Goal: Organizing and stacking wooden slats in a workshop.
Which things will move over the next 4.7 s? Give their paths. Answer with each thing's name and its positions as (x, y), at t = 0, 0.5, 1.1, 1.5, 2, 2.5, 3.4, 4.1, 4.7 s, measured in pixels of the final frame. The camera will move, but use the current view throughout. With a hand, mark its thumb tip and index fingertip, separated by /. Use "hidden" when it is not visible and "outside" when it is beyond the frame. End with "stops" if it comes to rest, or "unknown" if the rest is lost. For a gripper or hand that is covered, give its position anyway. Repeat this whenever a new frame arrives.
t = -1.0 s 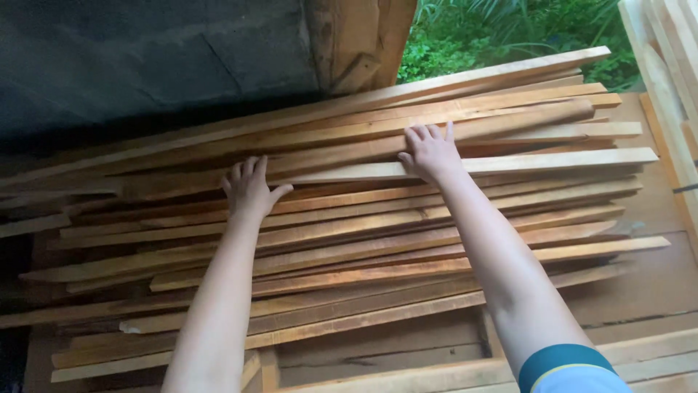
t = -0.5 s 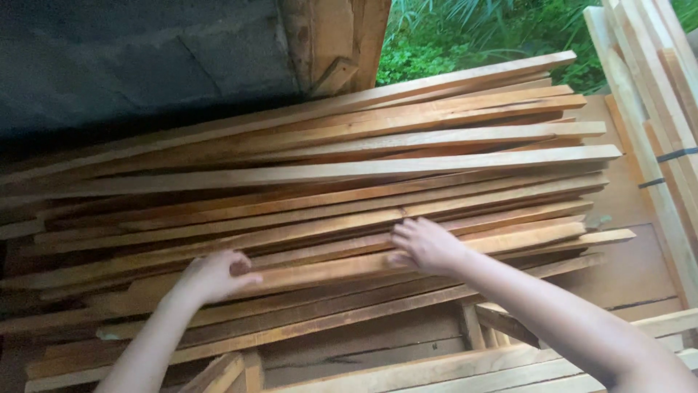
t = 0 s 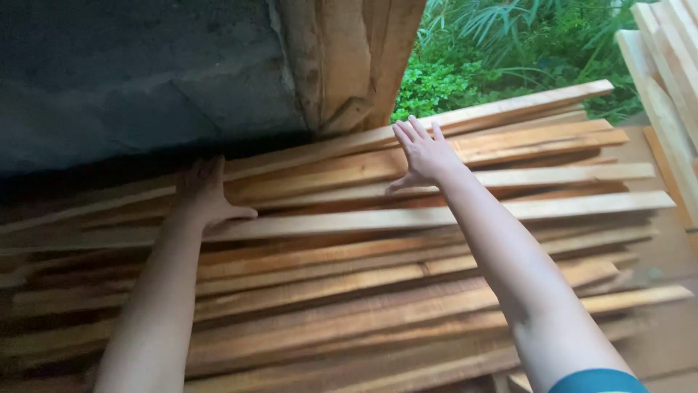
long pale wooden slat: (322, 150) (331, 164) (343, 308) stops
pale wooden slat: (338, 195) (338, 195) (338, 195) (320, 196) (327, 190) (337, 278) (335, 275) (335, 275) (333, 282)
thin pale wooden slat: hidden hidden (334, 170) (334, 170) (347, 171) (357, 222) (343, 217) (343, 217) (344, 266)
long blond wooden slat: hidden (312, 142) (312, 142) (312, 142) (312, 142) (312, 142) (314, 142) (326, 152) (339, 254)
orange wooden slat: (349, 172) (342, 181) (318, 296) (318, 296) (318, 296) hidden hidden hidden hidden
left hand: (261, 211)/(222, 153) (250, 205)/(229, 172) (260, 279)/(246, 255) (261, 212)/(237, 189) (249, 214)/(242, 193) (272, 259)/(258, 233) (244, 169)/(218, 145) (255, 163)/(227, 147) (290, 311)/(264, 257)
right hand: (389, 193)/(395, 128) (387, 186)/(399, 157) (425, 267)/(432, 242) (372, 203)/(371, 153) (374, 198)/(386, 163) (423, 249)/(415, 217) (395, 161)/(410, 132) (396, 149)/(406, 144) (442, 275)/(448, 221)

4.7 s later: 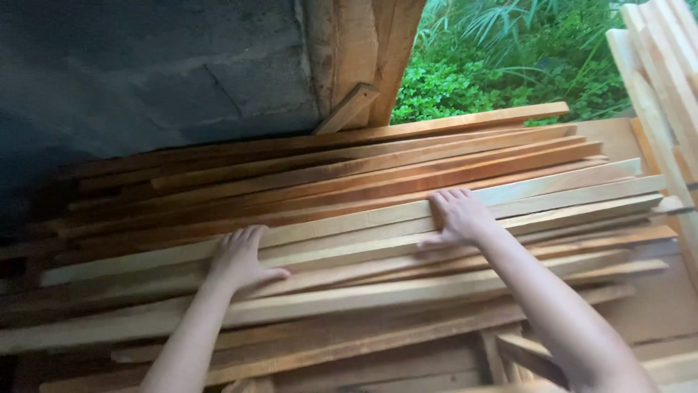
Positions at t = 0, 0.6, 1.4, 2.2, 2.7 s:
long cream wooden slat: (311, 305) (311, 305) (313, 299) outside outside
thin pale wooden slat: (338, 240) (330, 245) (310, 243) stops
long blond wooden slat: (333, 226) (323, 232) (303, 230) stops
left hand: (288, 277)/(265, 230) (298, 272)/(261, 238) (279, 305)/(268, 287) outside outside
right hand: (425, 247)/(432, 199) (413, 232)/(415, 219) (424, 293)/(436, 270) outside outside

